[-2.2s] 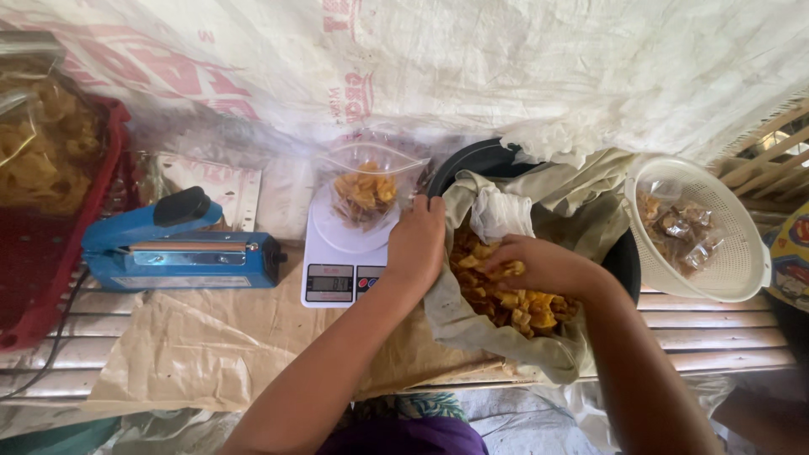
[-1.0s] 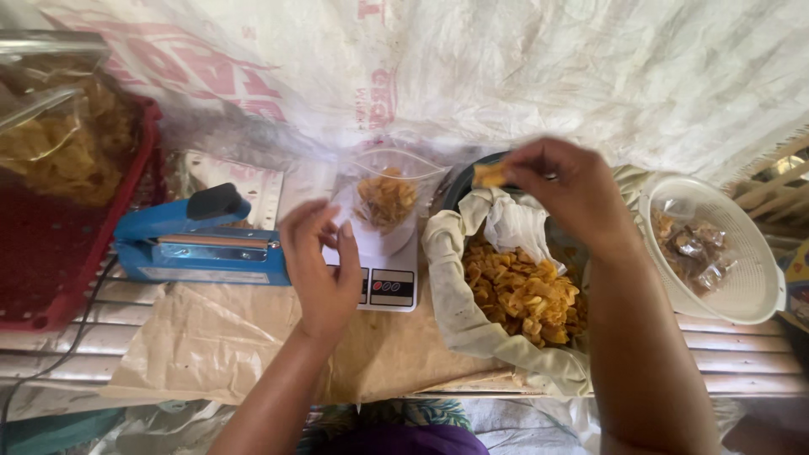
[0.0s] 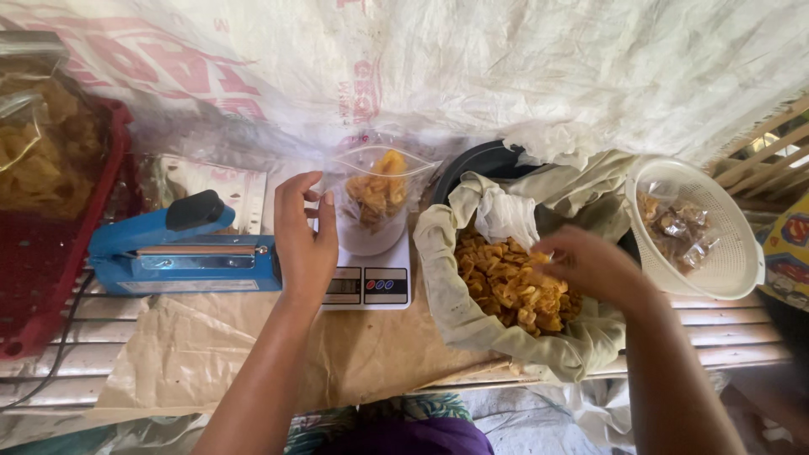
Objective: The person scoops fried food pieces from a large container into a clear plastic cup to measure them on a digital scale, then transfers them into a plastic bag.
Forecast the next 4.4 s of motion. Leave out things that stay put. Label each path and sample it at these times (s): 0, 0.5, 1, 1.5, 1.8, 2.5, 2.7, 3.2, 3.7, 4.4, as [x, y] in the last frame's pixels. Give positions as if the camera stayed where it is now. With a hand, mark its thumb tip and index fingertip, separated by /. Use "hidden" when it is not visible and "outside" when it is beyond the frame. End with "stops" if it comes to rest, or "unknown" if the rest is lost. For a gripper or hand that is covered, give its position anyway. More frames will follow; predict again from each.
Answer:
crumpled white paper: [507, 216] [507, 216] [511, 213] [509, 181] [502, 175] stops
fried yellow chip: hidden hidden hidden hidden hidden hidden [504, 217] [384, 148] [390, 168] [390, 168]
left hand: [330, 196]/[319, 175] [326, 200]/[318, 181] [321, 205]/[314, 184] [311, 210]/[302, 190] [308, 214]/[301, 195] [306, 221]/[299, 201] [310, 218]/[305, 200] [327, 202]/[317, 176] [326, 197]/[314, 173] [319, 203]/[309, 179]
right hand: [532, 267]/[529, 253] [541, 266]/[532, 254] [523, 204]/[523, 206] [535, 192]/[543, 203] [518, 255]/[512, 239] [508, 232]/[502, 223] [509, 213]/[505, 211] [404, 141]/[396, 128] [494, 261]/[494, 248] [509, 230]/[509, 227]

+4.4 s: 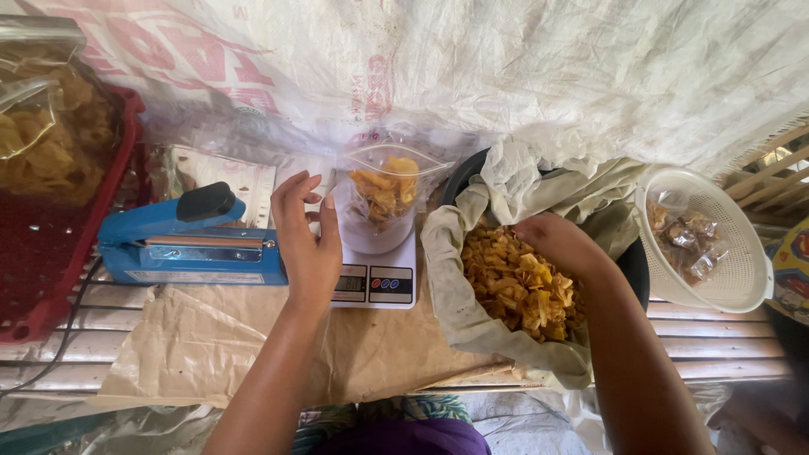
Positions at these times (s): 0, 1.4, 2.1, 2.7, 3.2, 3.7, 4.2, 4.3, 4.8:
fried yellow chip: hidden hidden [390, 135] [393, 166] [393, 166] [393, 166] [393, 166] [393, 166] hidden
fried yellow chip: hidden hidden hidden hidden hidden hidden [501, 235] [507, 197] hidden
left hand: [328, 201]/[319, 176] [333, 210]/[325, 189] [336, 201]/[327, 176] [334, 202]/[325, 177] [328, 207]/[319, 185] [322, 208]/[311, 185] [321, 209]/[312, 186] [326, 207]/[317, 183] [338, 188]/[336, 169]
right hand: [517, 234]/[517, 230] [519, 249]/[520, 246] [397, 136]/[395, 124] [520, 219]/[513, 208] [508, 244]/[504, 231] [516, 254]/[509, 246] [513, 240]/[508, 226] [526, 208]/[515, 196] [409, 146]/[387, 130]

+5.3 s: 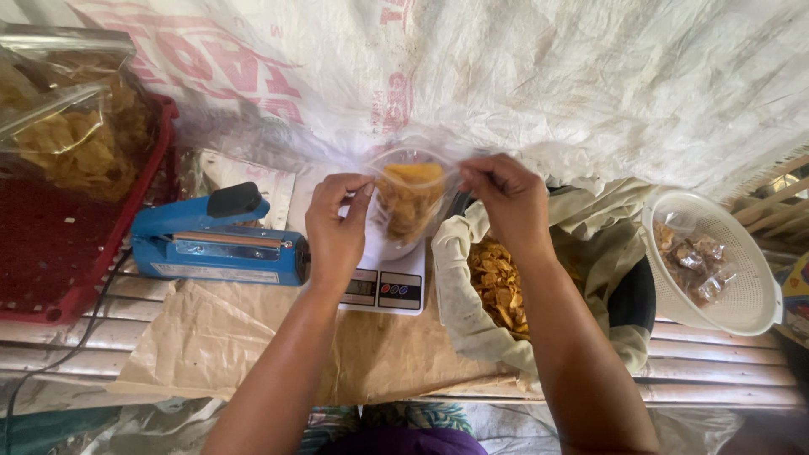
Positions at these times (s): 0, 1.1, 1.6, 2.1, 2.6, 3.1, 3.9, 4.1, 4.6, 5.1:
left hand: [371, 186]/[370, 179] [362, 181]/[365, 173] [364, 206]/[360, 191] [363, 213]/[360, 198] [361, 208]/[356, 193] [360, 222]/[346, 201] [473, 341]/[477, 334] [485, 320]/[488, 312] [479, 336]/[481, 327] [463, 344]/[469, 334]
right hand: [464, 173]/[460, 166] [459, 180]/[456, 170] [547, 270]/[559, 260] [515, 297]/[533, 261] [547, 247]/[540, 236] [498, 310]/[482, 281] [531, 287]/[525, 273] [544, 264]/[535, 255] [561, 276]/[555, 264] [564, 274]/[555, 249]

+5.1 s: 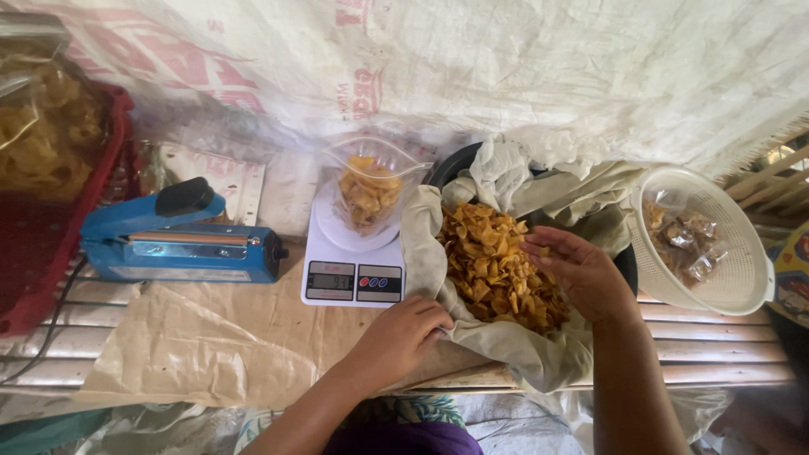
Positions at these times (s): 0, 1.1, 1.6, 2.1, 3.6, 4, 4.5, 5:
fried yellow chip: hidden hidden hidden hidden [547, 214] [418, 121] hidden hidden
left hand: [439, 338]/[445, 328] [439, 341]/[459, 323] [464, 277]/[459, 257] [442, 265]/[451, 233] [439, 263]/[442, 233] [440, 259]/[441, 230] [435, 256]/[436, 226] [438, 259]/[442, 231]
right hand: [543, 259]/[534, 234] [534, 243]/[529, 234] [507, 237]/[504, 221] [493, 255]/[490, 235] [551, 214]/[548, 204] [422, 118]/[409, 99] [466, 276]/[453, 252] [483, 283]/[472, 243]

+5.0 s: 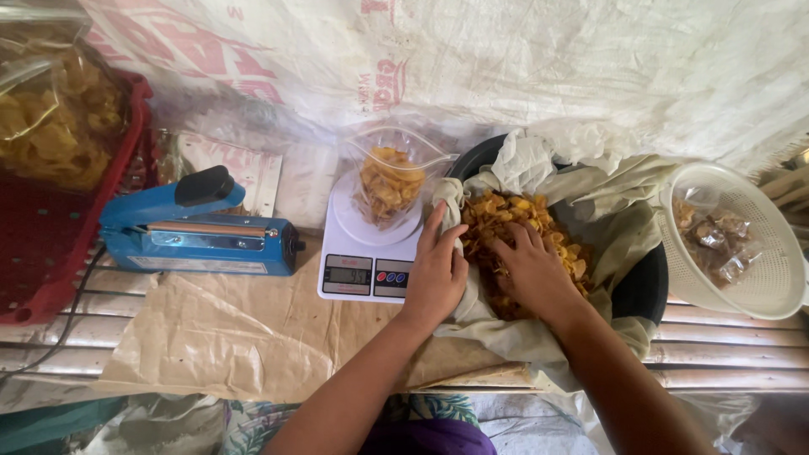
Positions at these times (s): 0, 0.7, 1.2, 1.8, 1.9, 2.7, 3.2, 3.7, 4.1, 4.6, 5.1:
right hand: [502, 282]/[492, 241] [579, 240]/[570, 227] [539, 241]/[540, 232] [554, 216]/[547, 203] [553, 214]/[548, 203] [488, 246]/[478, 211] [569, 217]/[552, 210] [517, 252]/[512, 235] [552, 260]/[570, 241] [532, 311]/[550, 255] [551, 233]/[544, 213]

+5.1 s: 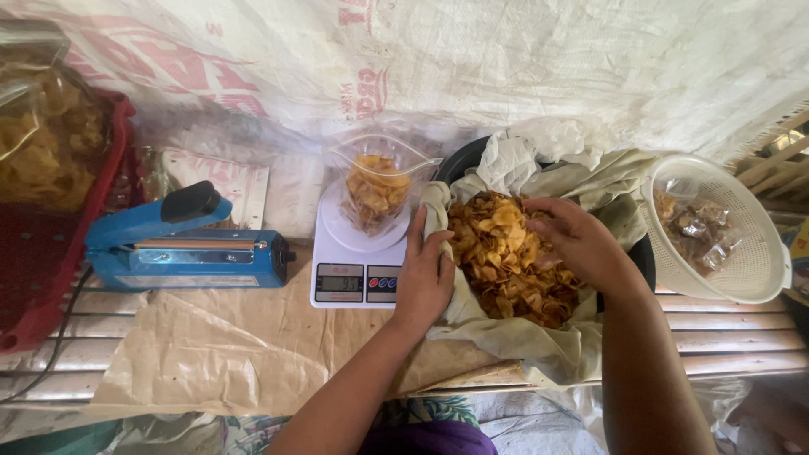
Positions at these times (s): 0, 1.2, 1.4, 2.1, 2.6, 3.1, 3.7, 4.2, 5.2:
fried yellow chip: hidden [475, 201] [468, 221] [485, 228] [410, 129] hidden hidden hidden hidden
left hand: [446, 258]/[448, 234] [455, 255]/[446, 230] [456, 237]/[449, 215] [477, 234]/[475, 221] [492, 256]/[495, 238] [460, 262]/[474, 232] [460, 263]/[473, 235] [457, 263]/[471, 233] [454, 261]/[466, 232]
right hand: [533, 227]/[525, 208] [487, 208]/[485, 195] [483, 225]/[481, 210] [499, 236]/[493, 221] [424, 132]/[425, 123] [535, 235]/[548, 223] [497, 264]/[501, 247] [507, 194]/[513, 191] [480, 141]/[480, 131]

